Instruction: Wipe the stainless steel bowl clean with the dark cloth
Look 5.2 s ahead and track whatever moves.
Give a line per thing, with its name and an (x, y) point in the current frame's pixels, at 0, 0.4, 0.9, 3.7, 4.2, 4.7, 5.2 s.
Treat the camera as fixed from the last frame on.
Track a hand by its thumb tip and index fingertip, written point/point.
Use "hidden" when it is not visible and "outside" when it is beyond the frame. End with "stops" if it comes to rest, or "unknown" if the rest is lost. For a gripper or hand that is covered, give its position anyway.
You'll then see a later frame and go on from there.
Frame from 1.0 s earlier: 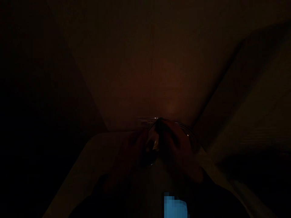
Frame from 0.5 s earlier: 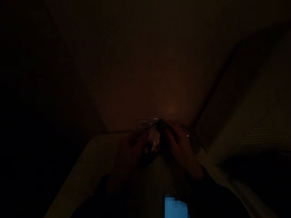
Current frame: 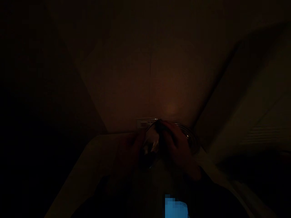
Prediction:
stainless steel bowl: (151, 144) (148, 142) (147, 143) (146, 136) (148, 137) (144, 136) (141, 135)
dark cloth: (161, 134) (158, 136) (149, 139) (147, 137) (149, 138) (143, 142) (139, 145)
left hand: (146, 129)/(148, 135) (142, 128)/(145, 134) (143, 129)/(147, 130) (139, 131)/(143, 129) (143, 135)/(148, 133) unknown
right hand: (163, 133)/(158, 123) (158, 139)/(153, 127) (153, 145)/(147, 132) (146, 148)/(142, 134) (149, 147)/(144, 133) (146, 151)/(141, 136) (144, 154)/(138, 140)

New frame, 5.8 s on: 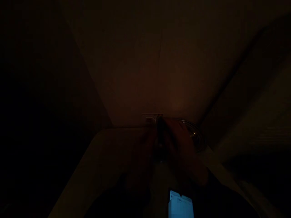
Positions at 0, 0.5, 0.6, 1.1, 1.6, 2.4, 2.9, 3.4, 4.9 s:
stainless steel bowl: (160, 140) (154, 136) (151, 133) (149, 130) (149, 131) (149, 133) (148, 128) (156, 132) (156, 135)
dark cloth: (162, 130) (156, 132) (150, 135) (147, 137) (146, 137) (146, 139) (146, 137) (154, 132) (157, 132)
left hand: (153, 128)/(159, 129) (149, 127)/(154, 127) (146, 128)/(151, 126) (144, 127)/(151, 123) unknown
right hand: (160, 136)/(156, 121) (155, 140)/(151, 124) (151, 145)/(148, 129) (149, 147)/(145, 131) (149, 148)/(144, 132) (151, 147)/(147, 131) (150, 148)/(144, 134) (156, 140)/(153, 125) (158, 141)/(156, 122)

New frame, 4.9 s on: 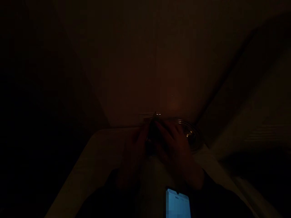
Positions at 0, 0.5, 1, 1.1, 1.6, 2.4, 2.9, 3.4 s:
stainless steel bowl: (153, 134) (151, 125) (153, 128) (154, 127) (154, 131) hidden hidden hidden
dark cloth: (154, 131) (147, 134) (151, 129) (151, 130) (151, 131) (150, 133) (139, 145) (141, 140)
left hand: (148, 123)/(153, 127) (142, 123)/(146, 123) (145, 121)/(152, 127) (145, 121)/(151, 126) (148, 121)/(152, 130) unknown
right hand: (155, 140)/(153, 122) (146, 148)/(144, 132) (153, 140)/(152, 123) (152, 142)/(150, 126) (155, 141)/(152, 124) (155, 142)/(148, 127) (142, 158)/(132, 152) (147, 151)/(138, 142)

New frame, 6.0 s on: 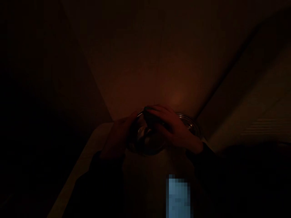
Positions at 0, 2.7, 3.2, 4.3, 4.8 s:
stainless steel bowl: (147, 133) hidden (152, 120) hidden hidden
dark cloth: (152, 119) (174, 125) (182, 123) (165, 137) (158, 138)
right hand: (157, 124)/(147, 111) (179, 129)/(181, 111) (181, 136)/(185, 120) (168, 147)/(157, 145) (164, 147)/(153, 145)

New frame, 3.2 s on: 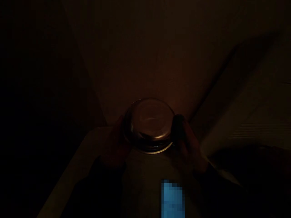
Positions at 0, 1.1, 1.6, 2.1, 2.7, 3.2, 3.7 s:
stainless steel bowl: (149, 125) hidden hidden (150, 124) (150, 124) (150, 131) (153, 134)
dark cloth: (178, 128) (161, 142) (155, 143) (146, 131) (144, 137) (147, 134) (161, 121)
right hand: (176, 141)/(181, 127) (164, 152)/(153, 150) (160, 152)/(150, 150) (152, 142)/(144, 129) (148, 147)/(140, 135) (150, 144)/(142, 130) (163, 121)/(158, 111)

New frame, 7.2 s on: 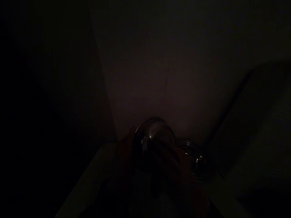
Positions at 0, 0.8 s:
left hand: (135, 127)/(144, 138) (141, 131)/(145, 142)

